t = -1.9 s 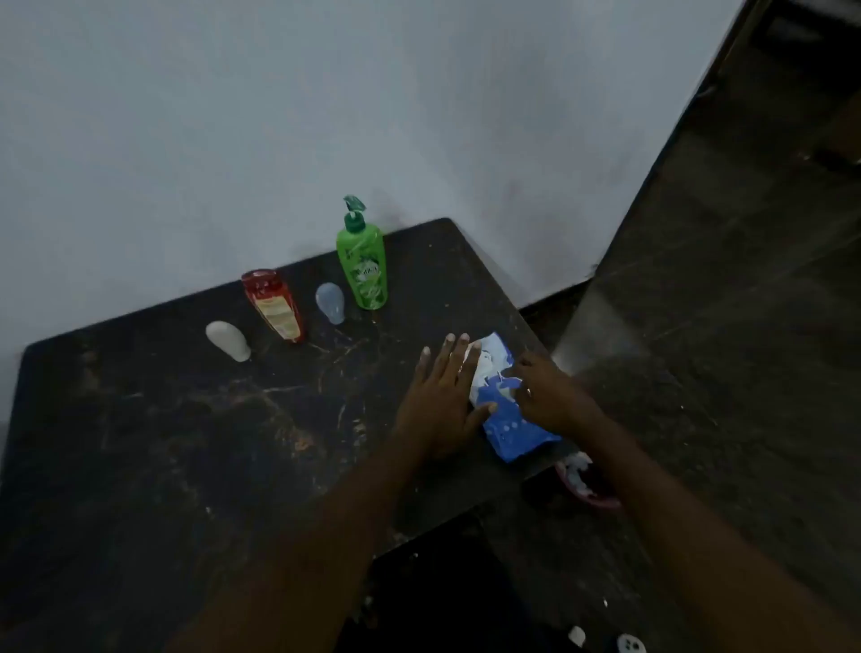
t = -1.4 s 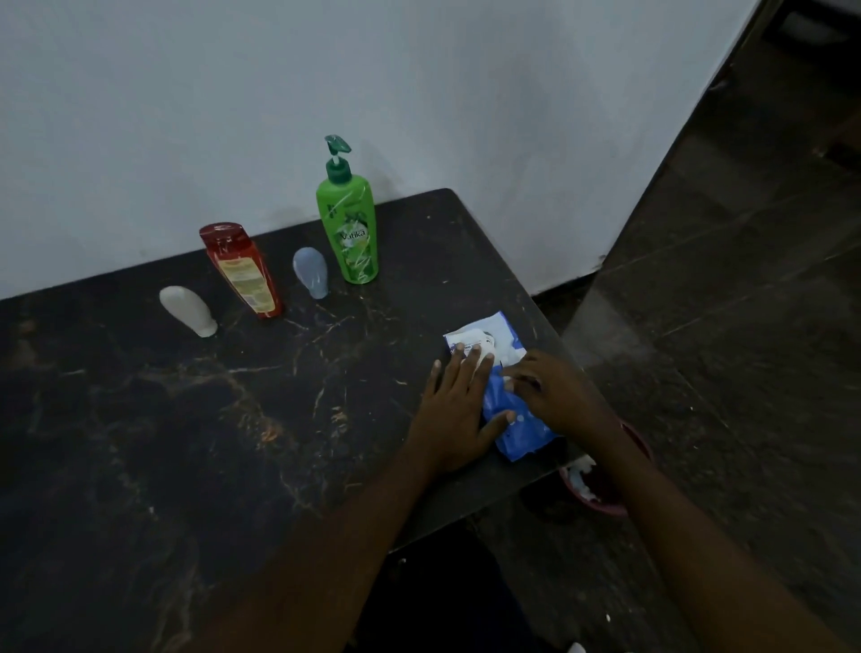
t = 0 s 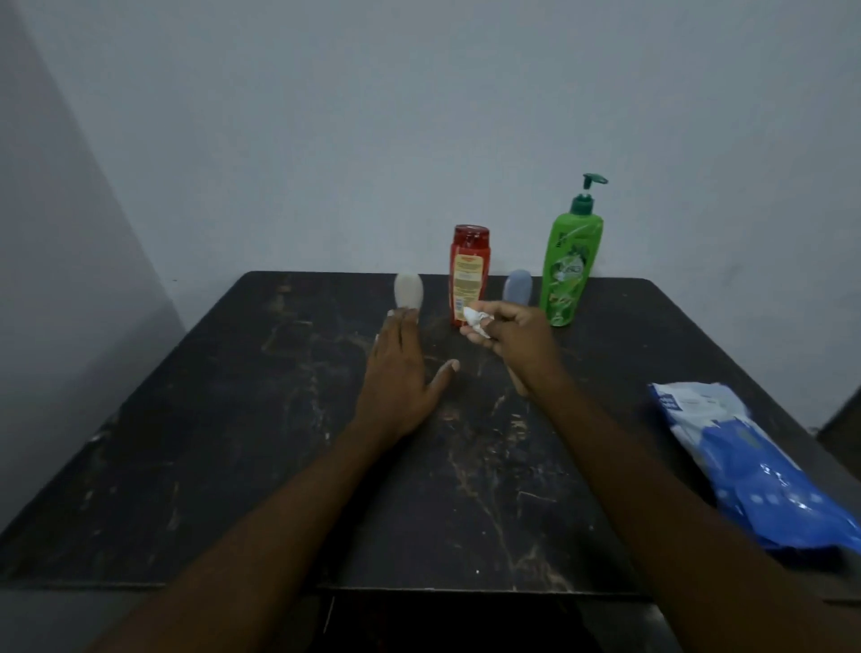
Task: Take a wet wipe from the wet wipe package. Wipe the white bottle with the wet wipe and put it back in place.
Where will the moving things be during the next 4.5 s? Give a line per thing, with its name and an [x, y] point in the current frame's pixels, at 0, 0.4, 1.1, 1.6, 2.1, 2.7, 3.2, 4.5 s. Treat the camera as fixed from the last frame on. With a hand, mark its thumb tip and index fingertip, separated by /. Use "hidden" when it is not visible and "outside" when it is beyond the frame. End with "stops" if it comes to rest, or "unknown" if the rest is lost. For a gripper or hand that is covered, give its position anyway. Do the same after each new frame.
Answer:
small white bottle: [409, 294] [409, 294] [406, 293] [472, 382] [498, 439] stops
white wet wipe: [476, 320] [447, 317] [448, 317] [518, 386] [544, 439] [535, 441] [525, 447] [497, 453]
left hand: [457, 359]/[416, 311] [418, 324]/[369, 284] [426, 315]/[392, 268] [474, 412]/[458, 354] [499, 468]/[487, 413] [485, 460]/[476, 429] [484, 465]/[470, 438] [484, 457]/[473, 435]
right hand: [478, 323]/[472, 310] [442, 321]/[447, 307] [446, 320]/[449, 306] [516, 385]/[518, 370] [545, 443]/[538, 430] [537, 441]/[539, 431] [533, 443]/[531, 458] [505, 453]/[498, 438]

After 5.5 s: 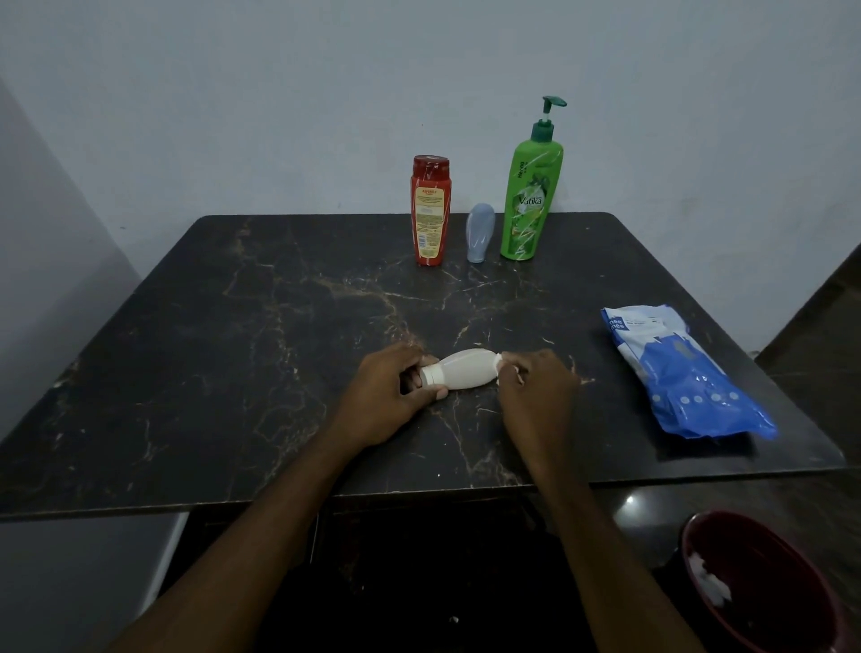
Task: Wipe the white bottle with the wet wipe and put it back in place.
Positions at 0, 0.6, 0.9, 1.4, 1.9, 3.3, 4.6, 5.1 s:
small white bottle: [461, 370] [460, 371] [459, 371] [459, 374] [460, 375] [465, 375] [439, 381] [469, 374]
white wet wipe: [500, 364] [490, 367] [476, 370] [485, 364] [483, 368] [505, 366] hidden [511, 377]
right hand: [513, 360]/[506, 358] [501, 361]/[493, 363] [483, 365]/[473, 363] [487, 358]/[480, 351] [483, 362]/[479, 357] [512, 362]/[509, 352] [444, 385]/[441, 366] [522, 368]/[514, 364]

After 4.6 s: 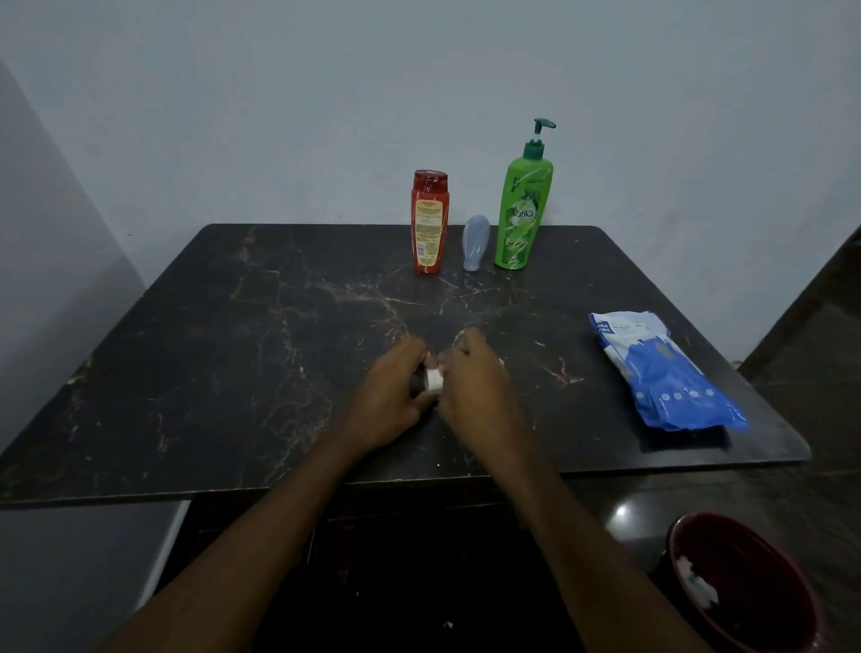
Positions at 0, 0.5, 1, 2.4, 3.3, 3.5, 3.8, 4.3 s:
small white bottle: [439, 378] [466, 372] [459, 372] [454, 373] [462, 383] [466, 381] stops
white wet wipe: hidden [505, 375] [462, 357] [459, 361] [504, 384] [507, 382] [483, 392] [504, 394]
left hand: [438, 395]/[432, 370] [439, 393]/[435, 368] [440, 392]/[434, 366] [440, 393]/[434, 369] [450, 388]/[446, 368] [448, 396]/[449, 361] [448, 397]/[447, 365] [449, 399]/[445, 367]
right hand: [443, 381]/[440, 364] [515, 367]/[508, 363] [470, 373]/[462, 348] [459, 366]/[453, 348] [505, 380]/[503, 371] [508, 378]/[506, 370] [481, 386]/[478, 382] [516, 376]/[511, 378]

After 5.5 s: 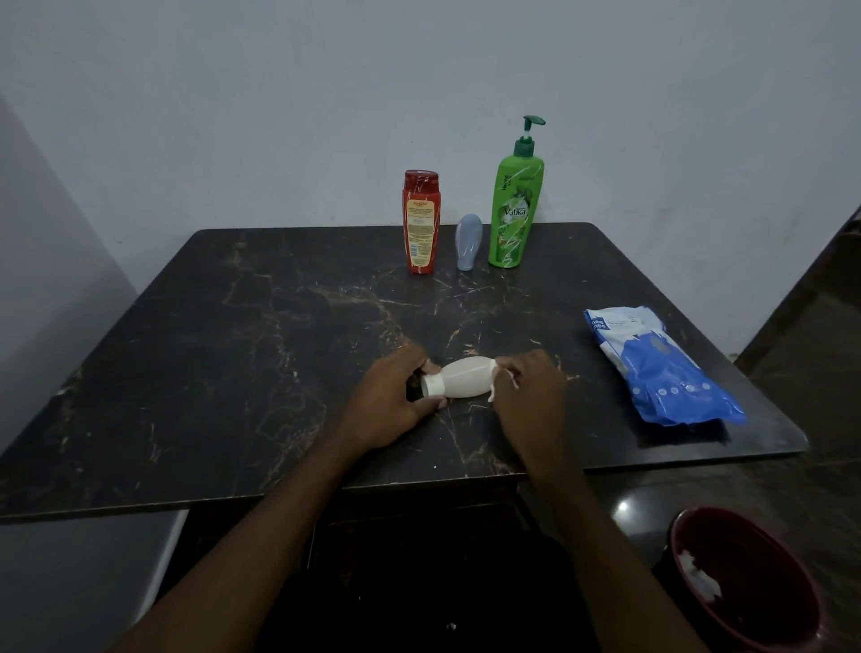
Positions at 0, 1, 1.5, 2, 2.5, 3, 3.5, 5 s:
small white bottle: [461, 378] [460, 376] [460, 376] [464, 374] [459, 375] [458, 356] [456, 351] [434, 361]
white wet wipe: [496, 381] [483, 354] [476, 356] [499, 365] [473, 351] [498, 361] [488, 360] [460, 392]
left hand: [443, 402]/[434, 377] [439, 399]/[431, 375] [441, 397]/[434, 376] [441, 399]/[433, 376] [441, 395]/[434, 370] [438, 386]/[421, 361] [438, 388]/[421, 361] [431, 368]/[421, 323]
right hand: [504, 369]/[499, 364] [489, 371]/[484, 343] [483, 371]/[475, 343] [507, 365]/[500, 354] [483, 367]/[472, 342] [500, 353]/[494, 349] [487, 355]/[488, 350] [459, 375]/[452, 370]

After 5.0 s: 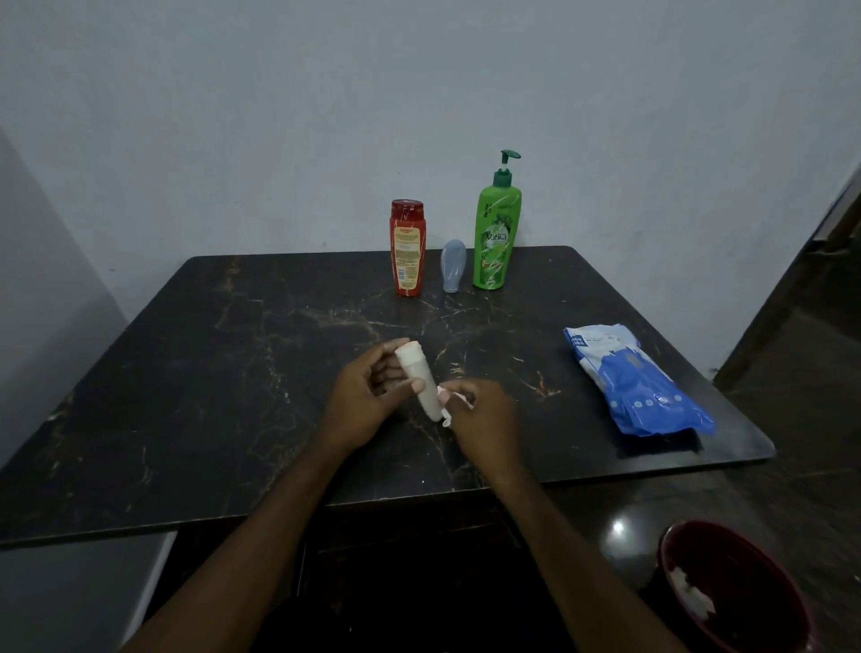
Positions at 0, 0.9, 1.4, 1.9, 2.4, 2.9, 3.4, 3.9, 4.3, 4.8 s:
small white bottle: [421, 378] [439, 404] [437, 407] [433, 415] [434, 411] [436, 407] stops
white wet wipe: [447, 408] [480, 404] [461, 402] [452, 400] [450, 399] [451, 398] [451, 383] [457, 392] [457, 395] [470, 393]
left hand: [418, 386]/[408, 343] [447, 413]/[435, 404] [448, 417]/[433, 402] [454, 428]/[429, 408] [454, 420]/[424, 399] [453, 418]/[429, 395] [454, 421]/[427, 390] [427, 413]/[431, 394] stops
right hand: [445, 392]/[439, 388] [480, 398]/[482, 389] [462, 396]/[457, 399] [456, 386]/[453, 391] [451, 382]/[450, 391] [454, 379]/[457, 381] [451, 376]/[452, 375] [453, 381]/[454, 382] [456, 392]/[450, 388] [463, 382]/[452, 382]

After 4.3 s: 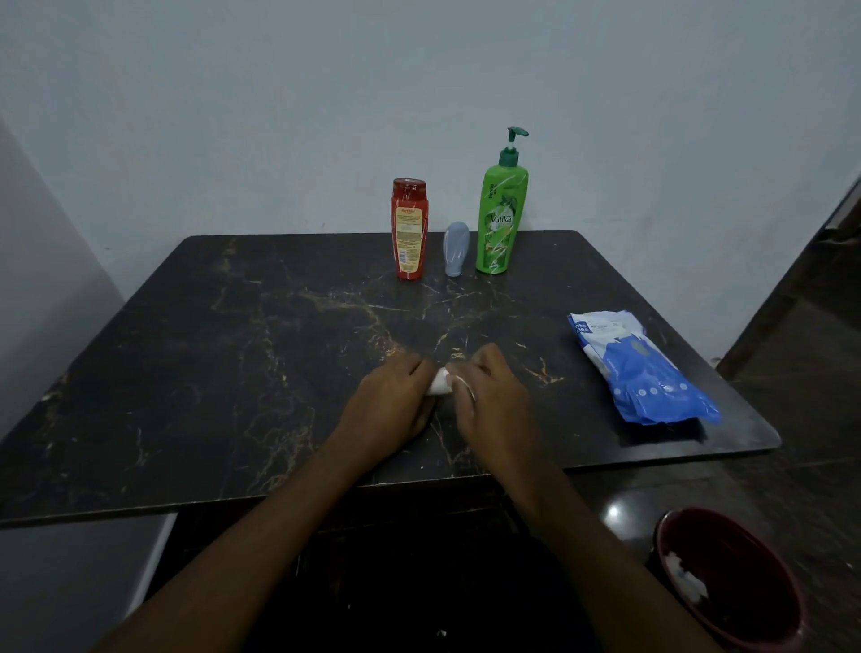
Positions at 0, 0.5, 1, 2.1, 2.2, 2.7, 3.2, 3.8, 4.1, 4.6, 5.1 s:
small white bottle: [437, 384] [434, 386] [430, 371] [423, 388] [424, 388] [424, 387] [422, 387] [433, 390] [425, 372] [372, 299] [352, 253]
white wet wipe: [457, 381] [471, 379] [450, 394] [468, 413] [466, 403] [462, 394] [463, 403] [472, 402] [469, 390] [440, 328] [417, 298]
left hand: [432, 396]/[428, 380] [430, 397]/[432, 378] [427, 388]/[421, 372] [425, 393]/[426, 390] [425, 393]/[427, 389] [424, 392]/[424, 391] [424, 392]/[424, 390] [452, 399]/[438, 382] [415, 381]/[435, 337] [361, 302]/[367, 270] [340, 246]/[347, 224]
right hand: [457, 378]/[451, 374] [464, 368]/[452, 368] [455, 386]/[445, 384] [462, 393]/[456, 388] [465, 384]/[458, 381] [464, 380]/[456, 379] [458, 384]/[453, 383] [471, 383]/[469, 379] [472, 372]/[469, 366] [442, 325]/[442, 320] [418, 294]/[417, 289]

